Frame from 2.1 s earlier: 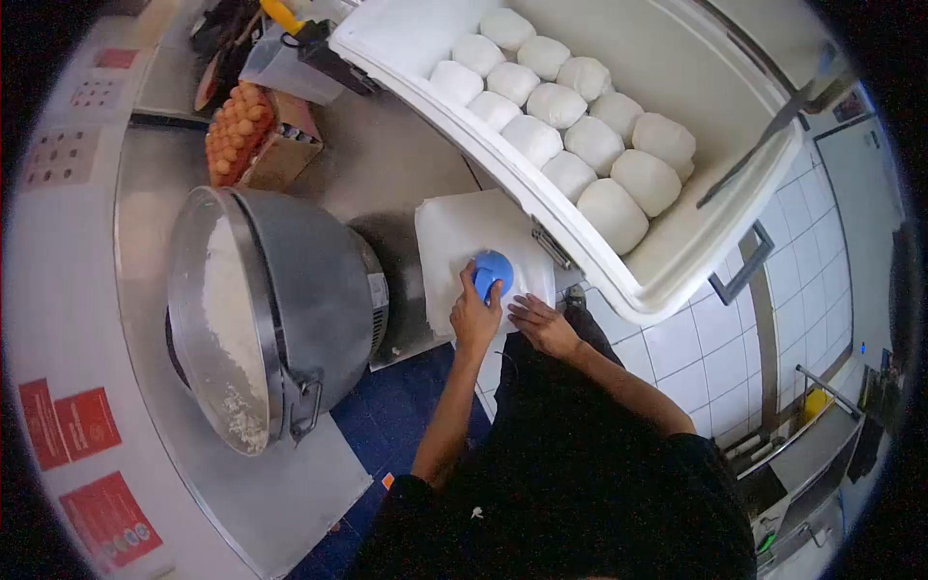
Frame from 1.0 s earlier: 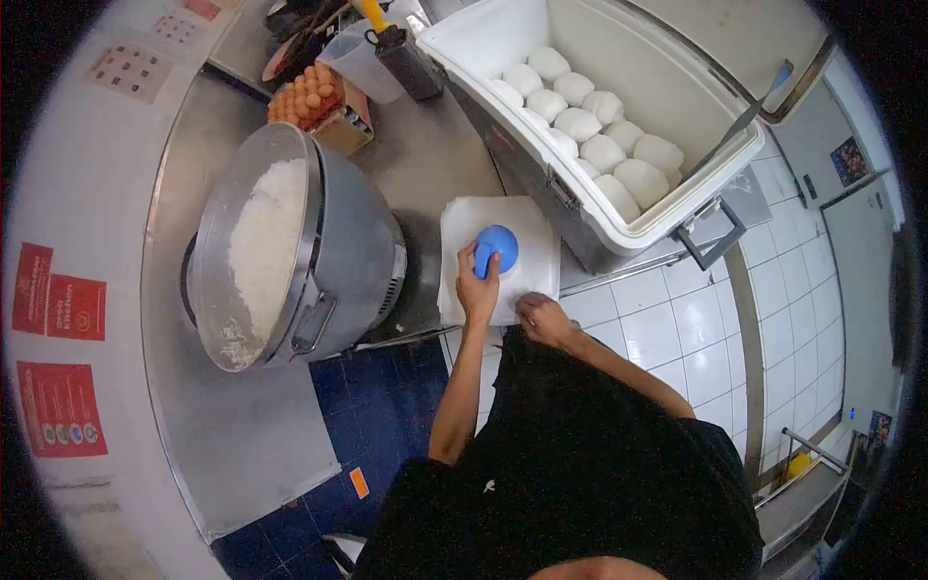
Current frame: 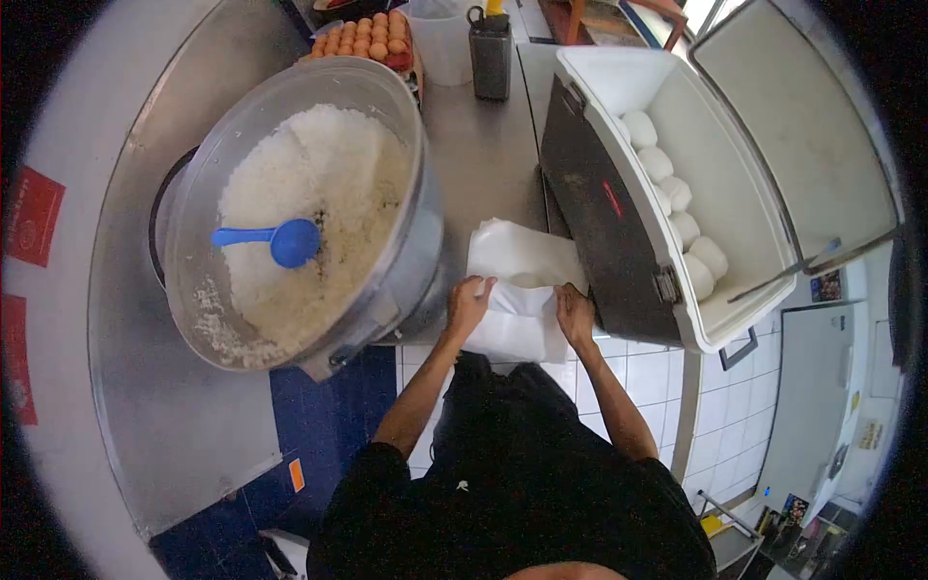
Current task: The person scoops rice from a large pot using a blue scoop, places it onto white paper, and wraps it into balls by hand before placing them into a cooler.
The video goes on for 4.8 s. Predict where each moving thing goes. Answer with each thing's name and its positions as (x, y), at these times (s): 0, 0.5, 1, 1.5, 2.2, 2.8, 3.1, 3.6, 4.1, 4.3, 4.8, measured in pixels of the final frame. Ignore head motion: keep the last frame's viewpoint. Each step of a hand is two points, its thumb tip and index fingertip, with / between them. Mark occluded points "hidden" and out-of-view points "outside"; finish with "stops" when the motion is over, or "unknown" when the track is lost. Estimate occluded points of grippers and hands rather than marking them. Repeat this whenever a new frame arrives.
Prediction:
rice ball with white paper wrapper: (523, 287) (535, 295) (536, 302) (524, 289) (537, 287) (526, 299) (524, 301) (531, 288) (518, 296) (521, 292) (523, 269)
left hand: (492, 286)/(485, 287) (521, 301)/(522, 292) (539, 306)/(538, 296) (537, 311)/(533, 307) (545, 294)/(536, 257) (496, 301)/(503, 295) (488, 310)/(497, 301) (511, 275)/(518, 255) (505, 300)/(509, 286) (511, 315)/(514, 287) (518, 294)/(511, 277)
right hand: (557, 294)/(560, 296) (553, 285)/(555, 280) (550, 326)/(547, 321) (550, 299)/(546, 310) (548, 289)/(556, 267) (544, 322)/(541, 317) (531, 334)/(533, 317) (544, 307)/(560, 275) (539, 309)/(547, 297) (527, 305)/(548, 291) (528, 279)/(546, 264)

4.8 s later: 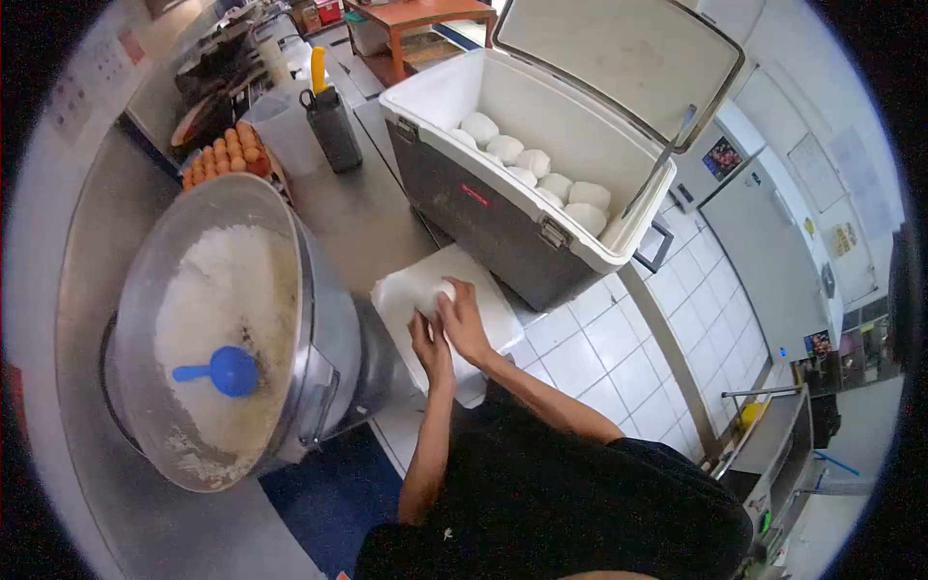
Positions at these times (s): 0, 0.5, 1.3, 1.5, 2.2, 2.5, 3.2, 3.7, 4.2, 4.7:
blue plastic scoop: (225, 371) (225, 371) (225, 371) (225, 371) (252, 398) (217, 337) (241, 266) (276, 254) (292, 271) (191, 338)
rice ball with white paper wrapper: (435, 297) (565, 261) hidden hidden hidden hidden hidden hidden hidden hidden
left hand: (437, 317)/(426, 308) (559, 331)/(501, 279) (486, 439)/(465, 423) (349, 431)/(337, 407) (235, 401)/(235, 388) (188, 330)/(194, 317) (211, 247)/(217, 249) (236, 241)/(247, 246) (259, 266)/(260, 268) (191, 342)/(220, 350)
right hand: (438, 299)/(448, 280) (558, 278)/(536, 231) (509, 218)/(494, 200) (538, 229)/(516, 215) (611, 179)/(612, 180) (611, 183)/(614, 197) (602, 184)/(608, 203) (595, 190)/(600, 202) (593, 193)/(596, 195) (608, 233)/(611, 228)

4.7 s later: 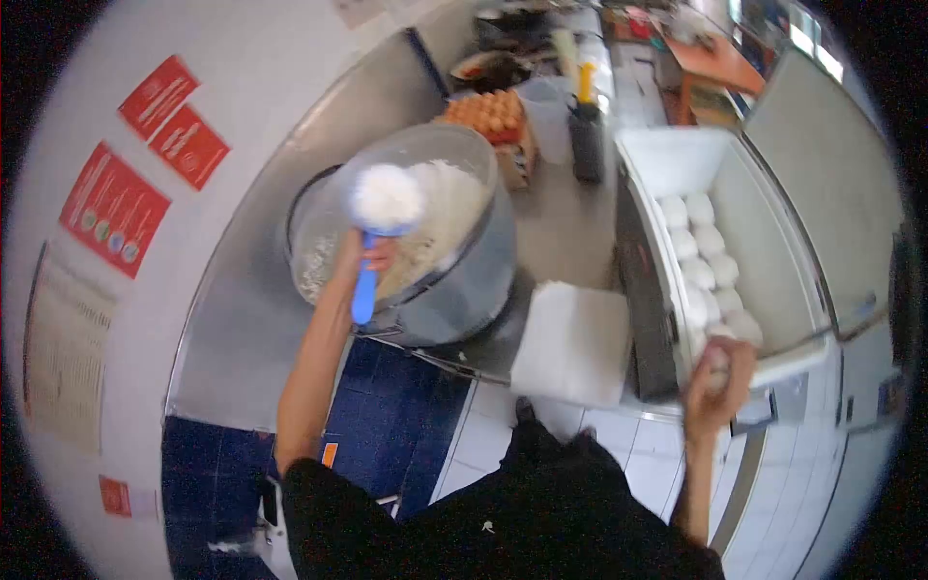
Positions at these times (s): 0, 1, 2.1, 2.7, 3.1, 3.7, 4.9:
blue plastic scoop: (381, 217) (572, 365) (370, 196) (382, 246) stops
left hand: (371, 216)/(385, 233) (581, 366)/(576, 335) (420, 237)/(388, 221) (547, 358)/(550, 352) (559, 328)/(556, 324) (565, 330)/(565, 323) (545, 338)/(557, 328)
right hand: (698, 355)/(704, 353) (584, 410)/(584, 389) (586, 401)/(586, 386) (596, 375)/(597, 371) (597, 346)/(604, 342) (593, 347)/(601, 353) (589, 378)/(584, 370)

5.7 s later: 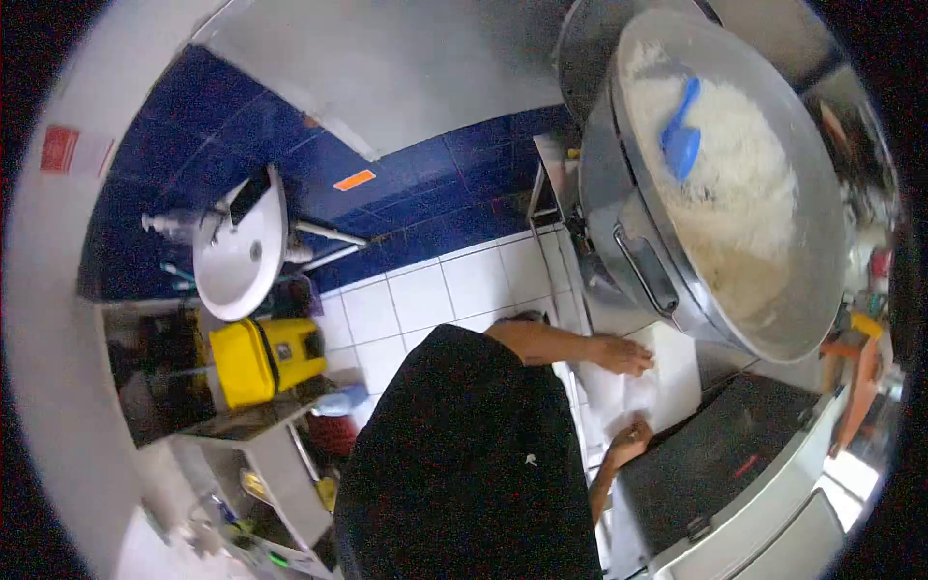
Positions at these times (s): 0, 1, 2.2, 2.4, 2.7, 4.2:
rice ball with white paper wrapper: (638, 391) (636, 375) (661, 368) (659, 373) (662, 447) (705, 502)
left hand: (630, 372)/(638, 371) (631, 361)/(650, 350) (623, 384)/(632, 350) (606, 391)/(623, 361) (653, 459)/(662, 444) (813, 265)/(814, 258)
right hand: (634, 423)/(638, 415) (640, 393)/(660, 387) (643, 366)/(661, 368) (636, 361)/(660, 360) (633, 407)/(662, 406) (704, 512)/(726, 494)

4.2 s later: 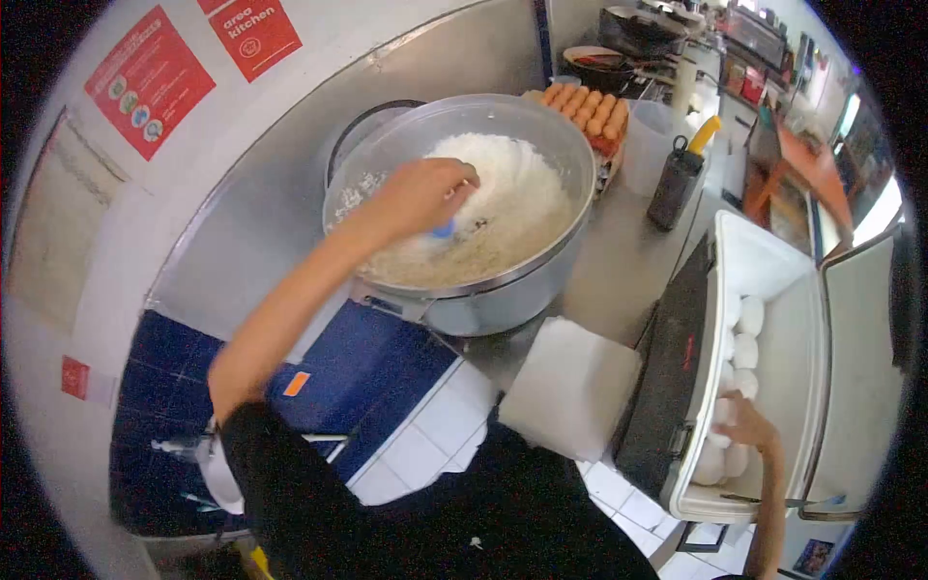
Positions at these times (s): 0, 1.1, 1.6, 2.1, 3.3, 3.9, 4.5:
blue plastic scoop: (441, 226) (520, 182) (498, 169) (536, 215) (473, 267) (539, 396) (555, 385)
left hand: (467, 195)/(473, 190) (500, 165)/(511, 151) (496, 140)/(500, 138) (542, 182)/(544, 188) (474, 215)/(474, 247) (550, 396)/(556, 411) (579, 413)/(587, 386)
right hand: (718, 424)/(730, 390) (739, 476)/(739, 477) (742, 463)/(738, 470) (739, 443)/(736, 452) (739, 464)/(742, 462) (561, 449)/(586, 435) (559, 453)/(571, 437)

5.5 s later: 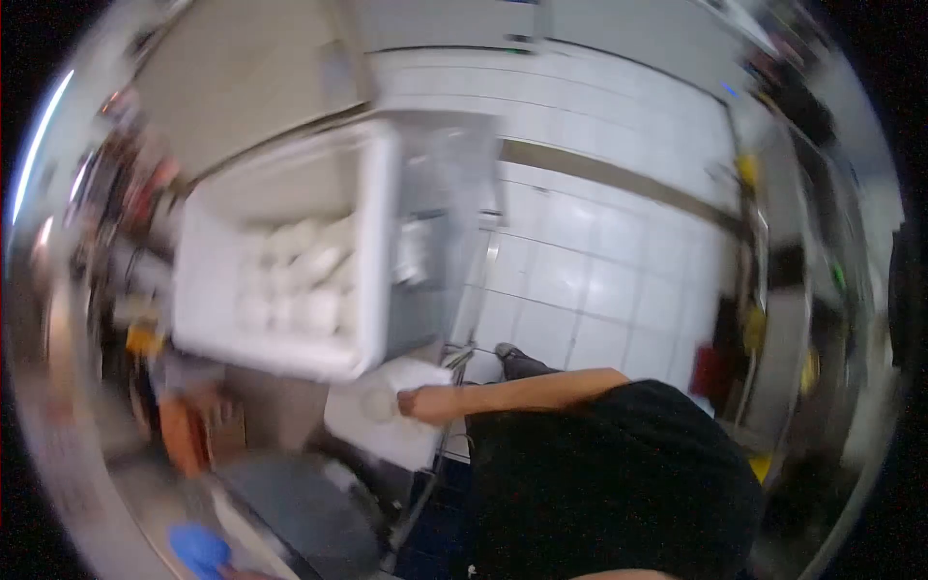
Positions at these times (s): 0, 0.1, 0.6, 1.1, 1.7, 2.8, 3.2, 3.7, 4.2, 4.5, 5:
blue plastic scoop: (200, 550) (221, 556) (295, 559) stops
left hand: (221, 561)/(212, 579) outside (411, 460)/(387, 456) (373, 430)/(372, 431) (384, 445)/(388, 450) (394, 416)/(354, 407) (368, 438)/(356, 423) (393, 448)/(386, 442) (377, 422)/(363, 416) (377, 432)/(377, 428) (396, 436)/(371, 432)
right hand: (421, 419)/(412, 414) (413, 411)/(390, 413) (419, 412)/(411, 412) (391, 397)/(399, 391) (414, 434)/(411, 429) (384, 368)/(378, 356) (401, 411)/(392, 413) (418, 412)/(401, 412) (404, 393)/(378, 381) (400, 408)/(399, 405) (382, 418)/(389, 396)

